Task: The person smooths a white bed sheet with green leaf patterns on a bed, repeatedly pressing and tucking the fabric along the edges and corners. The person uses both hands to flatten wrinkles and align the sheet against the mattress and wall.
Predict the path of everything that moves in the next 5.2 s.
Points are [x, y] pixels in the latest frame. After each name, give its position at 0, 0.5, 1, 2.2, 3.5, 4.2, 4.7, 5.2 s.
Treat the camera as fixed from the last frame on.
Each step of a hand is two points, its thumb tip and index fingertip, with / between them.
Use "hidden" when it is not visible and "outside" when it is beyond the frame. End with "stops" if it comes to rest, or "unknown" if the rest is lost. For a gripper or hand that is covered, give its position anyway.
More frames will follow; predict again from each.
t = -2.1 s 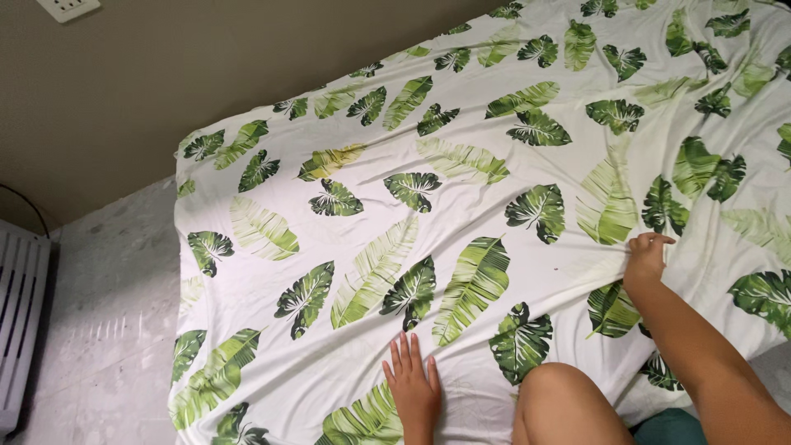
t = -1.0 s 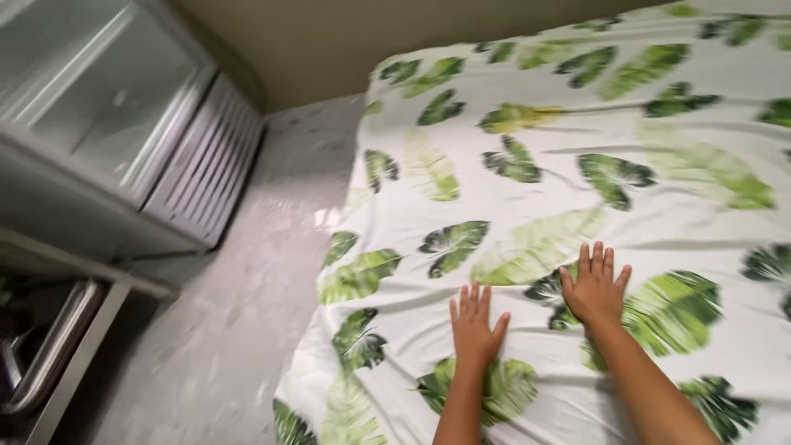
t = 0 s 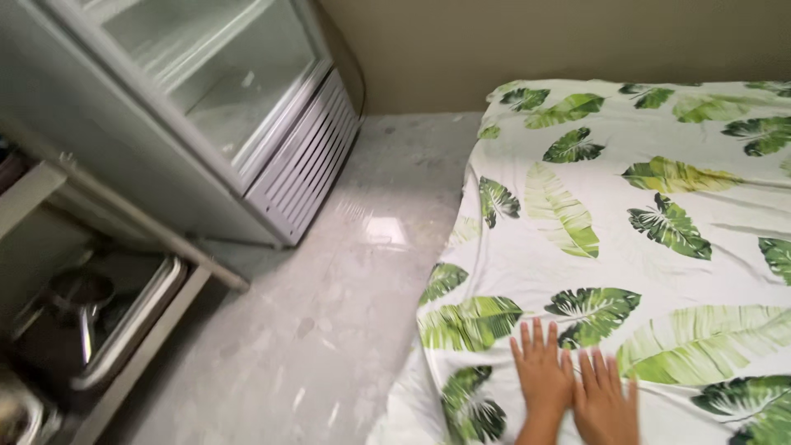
white bed sheet with green leaf pattern: [655, 284] [681, 332] [732, 348] [654, 337] [548, 352] [539, 369] [547, 383] [557, 396]
left hand: [569, 353]/[553, 325] [555, 363]/[537, 326] [536, 385]/[515, 356] outside/[498, 422] [404, 421]/[384, 415] outside/[412, 442] [331, 442]/[344, 421] outside
right hand: [574, 379]/[584, 349] [567, 439]/[581, 403] outside/[566, 406] [535, 431]/[548, 391] [423, 430]/[428, 388] outside/[408, 421] outside outside

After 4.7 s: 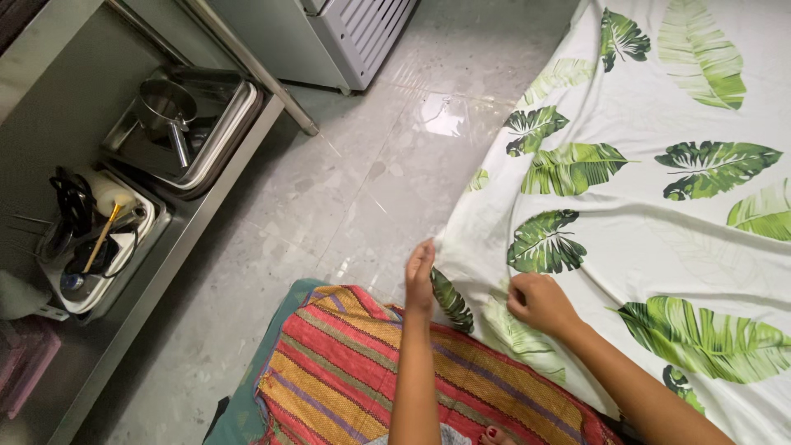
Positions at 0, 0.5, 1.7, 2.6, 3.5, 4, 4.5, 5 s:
white bed sheet with green leaf pattern: [655, 204] [667, 213] [698, 239] [684, 228] [670, 230] [666, 219] [781, 221] outside
left hand: [430, 246]/[436, 236] [443, 264]/[445, 263] [450, 289]/[461, 271] [474, 315]/[455, 298] [437, 301]/[438, 302] [443, 312]/[452, 307] [593, 304]/[573, 266] [685, 338]/[676, 292]
right hand: [512, 296]/[521, 303] [561, 299]/[566, 310] [586, 229]/[576, 226] [577, 200]/[569, 191] [589, 151]/[606, 153] [540, 223]/[527, 198] [637, 278]/[655, 245] [688, 308]/[714, 276]

